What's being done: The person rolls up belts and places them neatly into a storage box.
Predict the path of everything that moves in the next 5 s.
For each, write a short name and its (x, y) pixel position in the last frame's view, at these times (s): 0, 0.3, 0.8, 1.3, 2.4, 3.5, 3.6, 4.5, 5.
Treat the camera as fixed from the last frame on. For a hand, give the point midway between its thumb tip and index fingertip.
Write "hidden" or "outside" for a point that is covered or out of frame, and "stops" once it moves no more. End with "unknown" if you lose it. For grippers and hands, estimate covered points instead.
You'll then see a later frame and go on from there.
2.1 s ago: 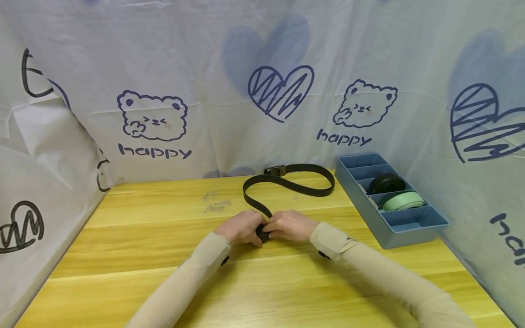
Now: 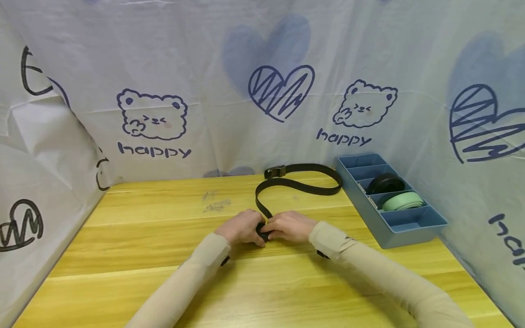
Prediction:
black belt with metal buckle: (290, 184) (292, 185) (291, 185) (292, 186) (295, 188) (295, 191) (296, 191) (297, 192) (298, 197)

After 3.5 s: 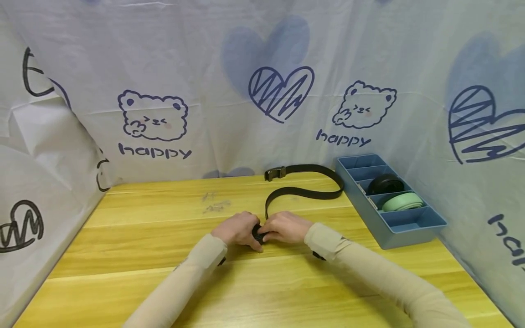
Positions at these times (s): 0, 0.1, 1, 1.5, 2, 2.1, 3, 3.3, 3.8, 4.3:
black belt with metal buckle: (295, 191) (296, 191) (297, 192) (297, 197) (298, 200) (298, 200) (304, 206) (304, 207) stops

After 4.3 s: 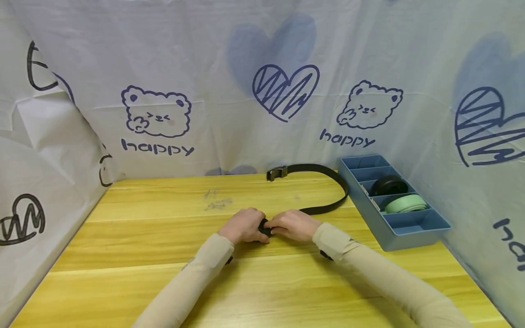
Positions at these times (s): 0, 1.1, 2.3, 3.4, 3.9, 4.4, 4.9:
black belt with metal buckle: (308, 210) (310, 213) (266, 228) stops

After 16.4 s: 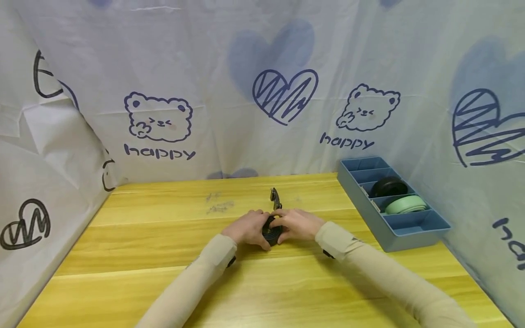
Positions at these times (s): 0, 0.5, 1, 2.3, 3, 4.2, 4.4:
black belt with metal buckle: (272, 228) (271, 226) (269, 226) (270, 221) (274, 223) (277, 214) (275, 211)
left hand: (271, 230) (268, 228) (268, 227) (265, 217) (271, 222) stops
right hand: (271, 232) (268, 231) (266, 231) (271, 230) (272, 231) (273, 209) (269, 213)

